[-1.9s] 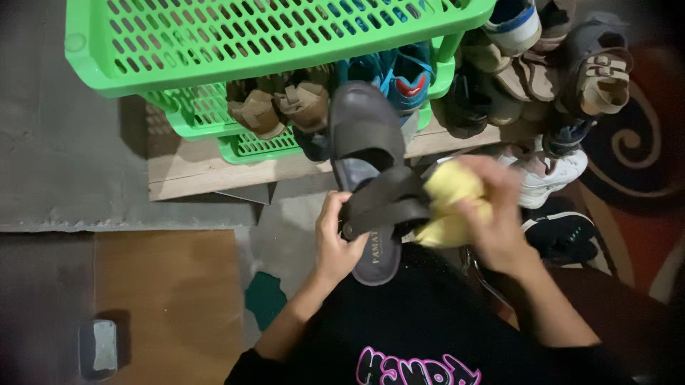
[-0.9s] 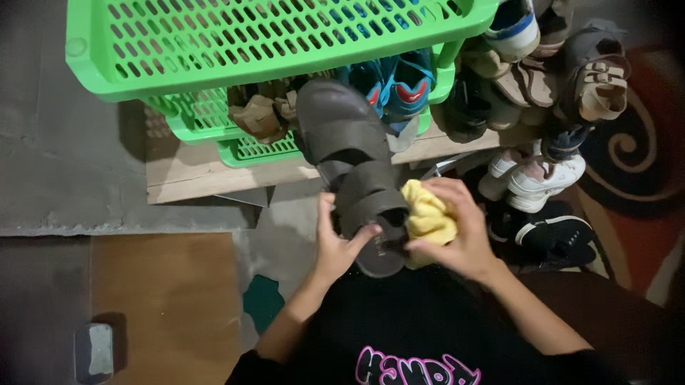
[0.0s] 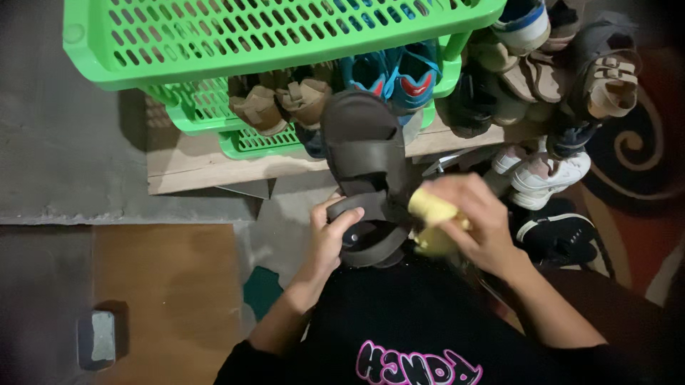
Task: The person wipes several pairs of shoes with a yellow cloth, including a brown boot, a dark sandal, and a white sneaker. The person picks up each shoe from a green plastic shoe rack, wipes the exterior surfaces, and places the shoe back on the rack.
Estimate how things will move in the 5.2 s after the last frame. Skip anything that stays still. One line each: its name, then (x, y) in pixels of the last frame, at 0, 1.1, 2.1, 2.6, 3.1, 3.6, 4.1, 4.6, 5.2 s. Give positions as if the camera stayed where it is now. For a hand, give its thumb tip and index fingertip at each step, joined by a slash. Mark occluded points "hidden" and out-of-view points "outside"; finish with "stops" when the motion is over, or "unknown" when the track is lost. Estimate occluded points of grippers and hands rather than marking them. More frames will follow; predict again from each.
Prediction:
dark brown sandal: (366, 176) (369, 188) (376, 184) (378, 193) (376, 194) (369, 184) (358, 170) (379, 177) (376, 180)
yellow cloth: (435, 217) (431, 207) (432, 199) (424, 201) (424, 202) (423, 203) (423, 223) (420, 223) (424, 206)
left hand: (361, 210)/(362, 211) (351, 204)/(339, 219) (353, 208)/(344, 208) (351, 210)/(340, 206) (354, 211)/(351, 216) (347, 204)/(333, 221) (339, 193)/(337, 202) (363, 203)/(370, 218) (397, 224)/(383, 188)
right hand: (426, 221)/(419, 191) (443, 217)/(428, 192) (432, 211)/(419, 193) (423, 217)/(408, 196) (428, 209)/(414, 198) (430, 213)/(415, 195) (413, 232)/(407, 200) (413, 229)/(410, 198) (411, 195)/(418, 180)

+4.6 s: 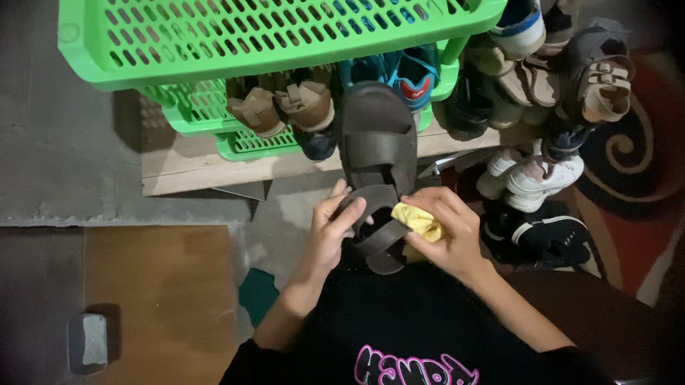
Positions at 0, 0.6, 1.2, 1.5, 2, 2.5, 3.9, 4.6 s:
dark brown sandal: (378, 176) (375, 179) (350, 166) (336, 160) (335, 158) (357, 183) (354, 238) (360, 215)
yellow cloth: (418, 222) (423, 206) (398, 224) (386, 240) (405, 242) (416, 221) (415, 213) (460, 206)
left hand: (362, 203)/(368, 217) (396, 224)/(382, 188) (362, 199)/(352, 179) (328, 187)/(317, 168) (322, 197)/(314, 174) (339, 206)/(331, 190) (360, 248)/(354, 223) (313, 234)/(316, 224)
right hand: (412, 229)/(409, 198) (410, 194)/(417, 179) (392, 220)/(381, 197) (398, 256)/(368, 239) (417, 256)/(384, 246) (421, 230)/(403, 215) (415, 225)/(387, 209) (456, 215)/(448, 198)

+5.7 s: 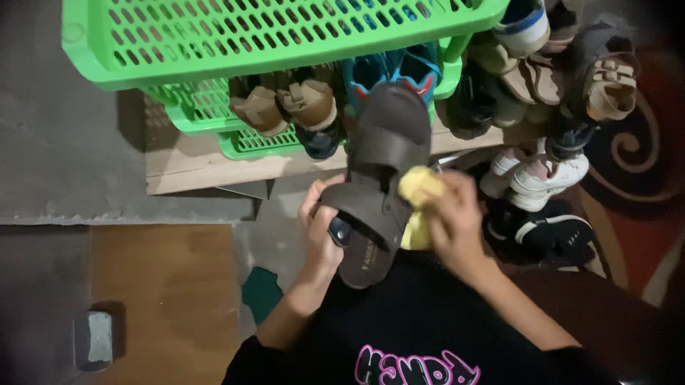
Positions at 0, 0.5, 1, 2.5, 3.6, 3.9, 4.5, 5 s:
dark brown sandal: (379, 184) (379, 172) (376, 183) (345, 165) (371, 189) (395, 177) (374, 165) (364, 168)
yellow cloth: (420, 201) (411, 202) (433, 204) (423, 230) (431, 206) (446, 193) (419, 203) (396, 227)
left hand: (333, 208)/(342, 184) (356, 199)/(349, 177) (373, 212)/(334, 170) (315, 198)/(314, 166) (329, 207)/(332, 187) (374, 223)/(365, 181) (371, 191)/(365, 200) (354, 190)/(360, 199)
right hand: (429, 213)/(421, 186) (404, 214)/(410, 177) (416, 195)/(414, 163) (433, 236)/(409, 220) (431, 204)/(440, 176) (423, 188)/(446, 152) (410, 197)/(416, 157) (397, 238)/(383, 221)

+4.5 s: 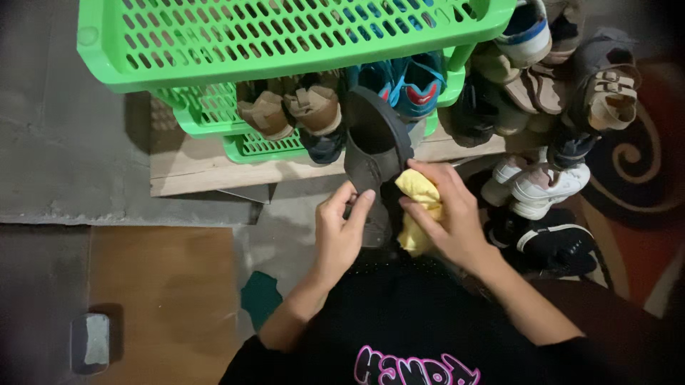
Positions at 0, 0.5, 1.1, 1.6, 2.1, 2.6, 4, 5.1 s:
dark brown sandal: (375, 169) (364, 171) (341, 165) (355, 176) (368, 188) (385, 219) (386, 201) (412, 160)
yellow cloth: (418, 206) (396, 230) (389, 252) (392, 246) (412, 232) (446, 198) (429, 214) (453, 143)
left hand: (371, 194)/(365, 203) (354, 193)/(360, 202) (334, 192)/(336, 210) (346, 200)/(335, 223) (358, 224)/(338, 236) (365, 259)/(346, 259) (391, 221)/(391, 203) (411, 179)/(407, 167)
right hand: (410, 201)/(416, 161) (396, 242)/(382, 225) (396, 263)/(369, 252) (392, 255)/(372, 241) (414, 232)/(405, 212) (444, 204)/(426, 185) (432, 224)/(411, 206) (462, 137)/(464, 121)

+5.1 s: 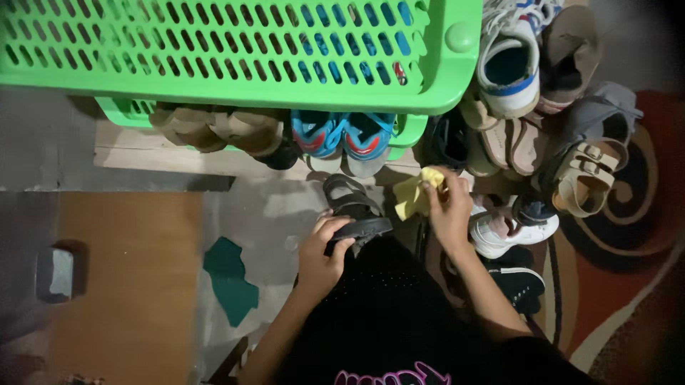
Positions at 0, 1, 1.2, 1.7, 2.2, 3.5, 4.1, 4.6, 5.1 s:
dark brown sandal: (356, 214) (371, 210) (370, 217) (363, 249) (292, 236) (151, 167) (131, 142) (156, 148) (160, 144)
yellow cloth: (417, 190) (417, 169) stops
left hand: (350, 235)/(348, 221) (359, 231)/(365, 215) (356, 237)/(365, 221) (329, 279)/(341, 262) (250, 265)/(258, 223) (125, 190)/(133, 154) (128, 202)/(100, 151) (141, 192)/(110, 143) (154, 170)/(127, 127)
right hand: (428, 186)/(434, 170) (425, 185)/(436, 159) (419, 195)/(427, 171) (400, 221)/(394, 206) (346, 234)/(352, 207) (192, 231)/(209, 206) (183, 179)/(201, 156) (175, 153)/(203, 136) (176, 141)/(203, 134)

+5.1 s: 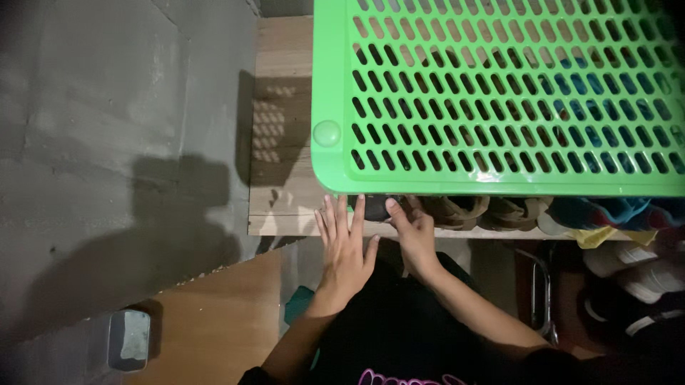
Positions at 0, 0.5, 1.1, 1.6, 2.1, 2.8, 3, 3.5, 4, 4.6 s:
yellow cloth: (610, 236) (610, 236) (610, 236) (610, 236) (610, 236) (631, 219) (656, 237) outside outside outside
left hand: (377, 236)/(358, 195) (385, 246)/(360, 201) (455, 273)/(464, 225) (629, 298)/(650, 248) (677, 279)/outside (661, 260)/(676, 212) (663, 260)/(682, 210) (684, 277)/outside outside outside
right hand: (390, 204)/(395, 191) (383, 246)/(387, 208) (490, 270)/(533, 232) (665, 301)/outside (677, 250)/outside (661, 234)/(654, 219) outside outside outside outside

